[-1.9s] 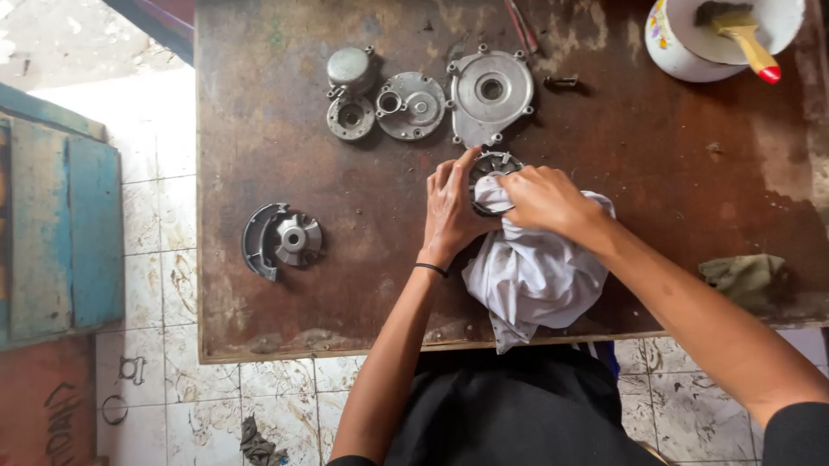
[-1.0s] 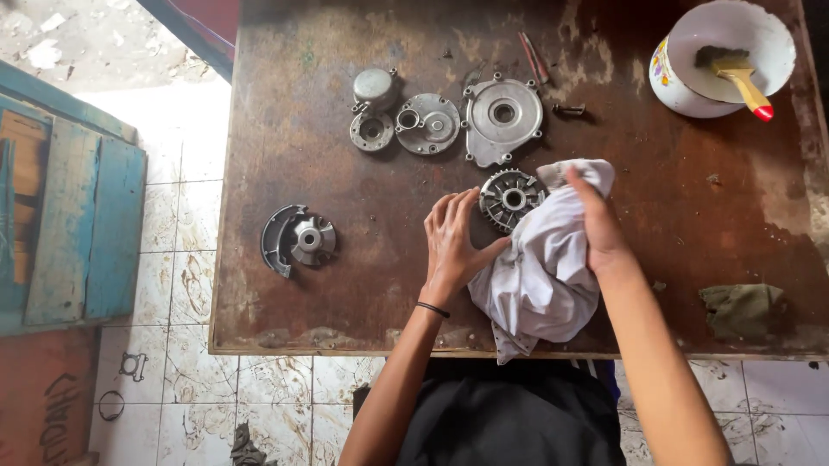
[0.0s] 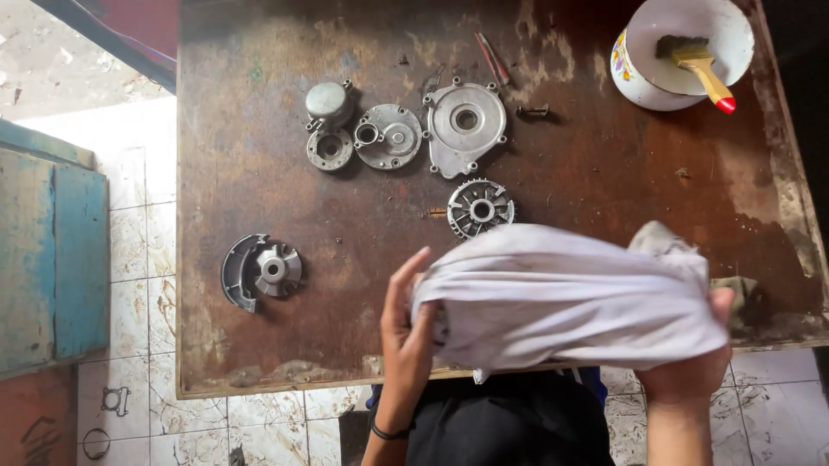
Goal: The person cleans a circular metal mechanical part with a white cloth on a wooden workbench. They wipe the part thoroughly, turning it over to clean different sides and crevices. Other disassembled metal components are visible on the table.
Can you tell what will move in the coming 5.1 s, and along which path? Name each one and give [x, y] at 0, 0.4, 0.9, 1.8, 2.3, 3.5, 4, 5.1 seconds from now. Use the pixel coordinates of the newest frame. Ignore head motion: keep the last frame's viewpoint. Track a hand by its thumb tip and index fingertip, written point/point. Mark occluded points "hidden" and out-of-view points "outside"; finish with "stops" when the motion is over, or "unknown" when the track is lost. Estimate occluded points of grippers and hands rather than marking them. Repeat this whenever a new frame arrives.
white cloth: [563, 300] [554, 281] [518, 260] [515, 287] [486, 335] [539, 291] [518, 359] [512, 265]
round finned metal pulley: [481, 208] [481, 208] [478, 221] [518, 216] [521, 255] [487, 267] [507, 289] hidden
left hand: [434, 293]/[425, 253] [502, 338]/[501, 310] [477, 290]/[463, 265] [459, 278]/[428, 239] [565, 304]/[497, 194] [492, 313]/[501, 214] [547, 340]/[512, 222] [488, 247]/[462, 204]
right hand: [741, 304]/[678, 276] [638, 251]/[612, 243] [477, 259]/[493, 235] [553, 238]/[537, 210] [573, 253]/[530, 241] [544, 280]/[508, 267] [563, 284]/[522, 269] [481, 263]/[487, 235]

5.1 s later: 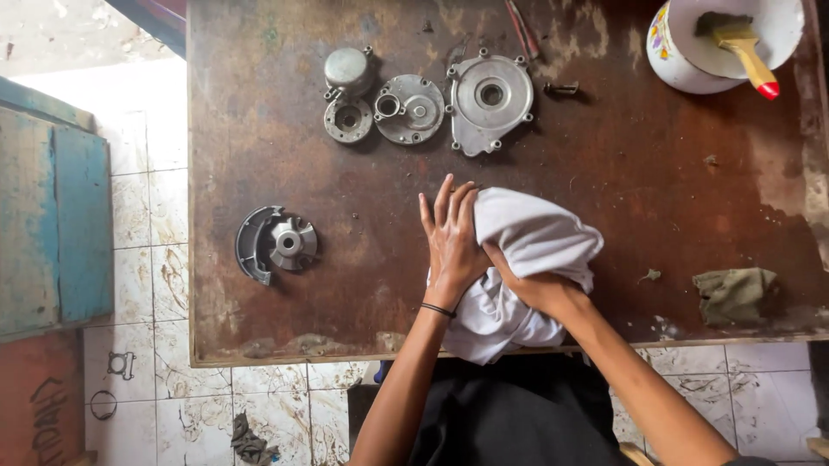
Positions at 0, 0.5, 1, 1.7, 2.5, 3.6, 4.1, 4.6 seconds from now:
white cloth: [525, 256] [533, 263] [539, 269] [516, 264] [509, 260] [512, 290] [523, 282] [521, 285]
round finned metal pulley: hidden [494, 225] [500, 215] [490, 211] hidden [517, 212] stops
left hand: [501, 236]/[476, 190] [513, 258]/[479, 194] [508, 257]/[479, 192] [493, 339]/[458, 292] [492, 341]/[471, 288] [386, 261]/[389, 262] [479, 257]/[472, 244] [502, 301]/[497, 273]
right hand: [493, 252]/[500, 223] [505, 237]/[509, 223] [510, 261]/[519, 238] [487, 262]/[502, 238] [497, 263]/[496, 246] [673, 262]/[610, 243] [573, 250]/[580, 227] [548, 235]/[555, 213]

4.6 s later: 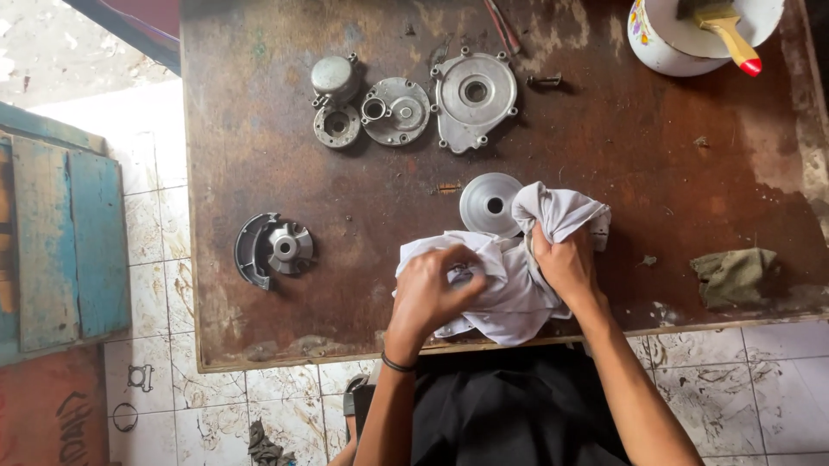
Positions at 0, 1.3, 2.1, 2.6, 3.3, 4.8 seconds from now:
left hand: [486, 292]/[481, 265] [509, 249]/[467, 186] [452, 228]/[449, 199] [503, 224]/[493, 185] [502, 250]/[476, 210] [479, 257]/[476, 231]
right hand: [534, 224]/[540, 201] [537, 238]/[545, 238] [526, 255]/[538, 242] [527, 261]/[534, 246] [544, 232]/[551, 235] [499, 232]/[517, 221]

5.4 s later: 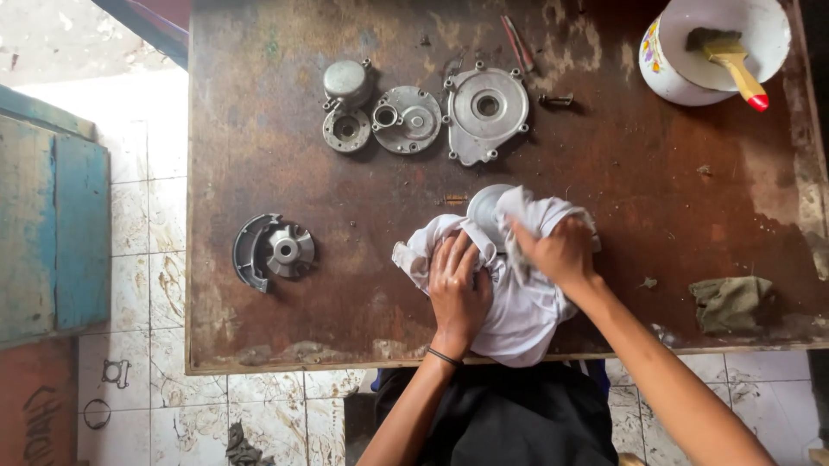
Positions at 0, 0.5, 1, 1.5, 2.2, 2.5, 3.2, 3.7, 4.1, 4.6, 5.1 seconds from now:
white cloth: [512, 291] [510, 301] [512, 302] [510, 298] [508, 304] [508, 296] [507, 308] [507, 297] stops
right hand: [505, 232]/[526, 240] [497, 246]/[521, 251] [503, 224]/[532, 250] [514, 232]/[538, 243] [509, 258]/[518, 240] [507, 236]/[527, 237] [506, 251]/[520, 246] [520, 241]/[535, 252] [512, 250]/[521, 229] [513, 254]/[523, 241] [528, 240]/[539, 253]

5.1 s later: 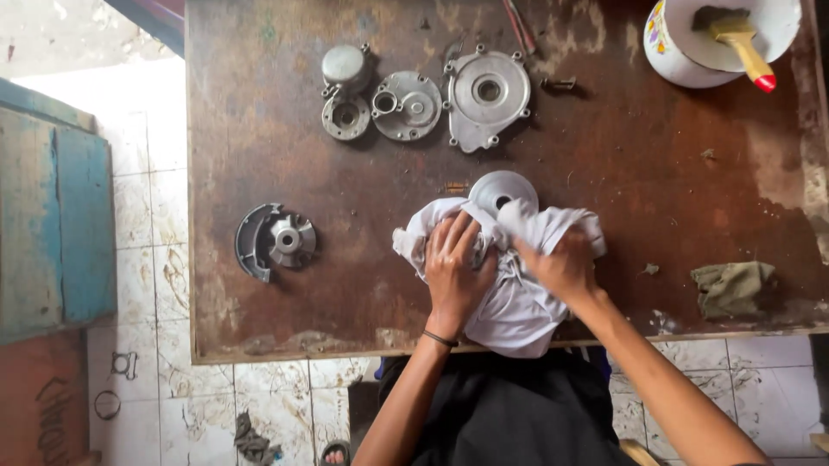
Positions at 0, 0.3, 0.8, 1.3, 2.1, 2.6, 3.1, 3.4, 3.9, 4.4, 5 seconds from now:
white cloth: [508, 287] [506, 289] [506, 281] [509, 262] [506, 249] [506, 265] [509, 279] [509, 281] [506, 281] [507, 275] [504, 283]
round finned metal pulley: [503, 202] [502, 205] [502, 197] [499, 171] [509, 189] [515, 200] [506, 198] [502, 197] [501, 203] stops
left hand: [488, 255]/[477, 223] [491, 247]/[475, 216] [489, 245]/[474, 219] [472, 231]/[467, 210] [511, 219]/[489, 167] [499, 194]/[486, 170] [502, 250]/[497, 209] [494, 248]/[497, 203] [479, 248]/[482, 230] [479, 215]/[478, 198] [479, 240]/[482, 226]
right hand: [525, 228]/[536, 241] [527, 250]/[540, 259] [533, 245]/[547, 252] [550, 186]/[552, 187] [511, 169]/[527, 169] [525, 246]/[535, 238] [521, 210]/[538, 226] [516, 214]/[534, 230] [519, 208]/[533, 214] [512, 234]/[517, 222] [520, 250]/[533, 252]

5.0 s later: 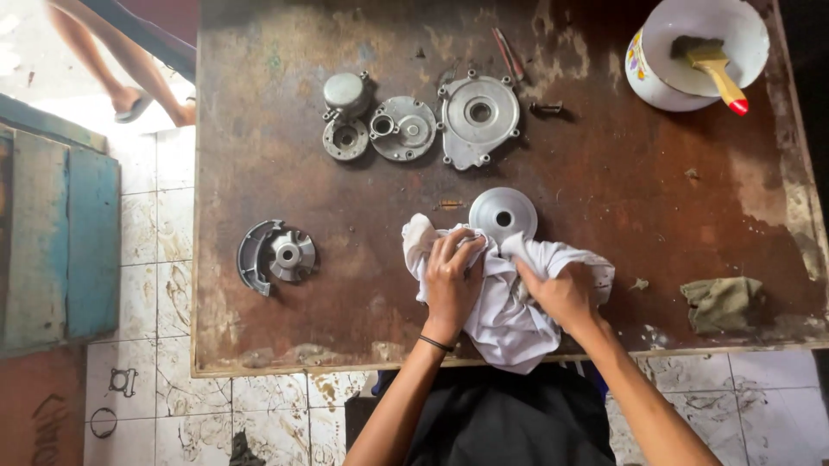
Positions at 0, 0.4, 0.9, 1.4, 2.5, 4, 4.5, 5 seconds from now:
round finned metal pulley: [503, 219] [498, 215] [499, 212] [502, 216] [514, 217] [524, 225] stops
left hand: [477, 252]/[480, 239] [474, 251]/[477, 236] [475, 250]/[478, 235] [473, 253]/[475, 240] [533, 295]/[530, 254] [528, 280]/[513, 260] [525, 285]/[510, 263] [520, 286]/[514, 263]
right hand: [517, 263]/[530, 266] [515, 266]/[537, 283] [501, 235]/[520, 236] [504, 233]/[521, 237] [545, 249]/[519, 236] [553, 244]/[506, 244] [558, 243]/[504, 247] [561, 241]/[512, 241]

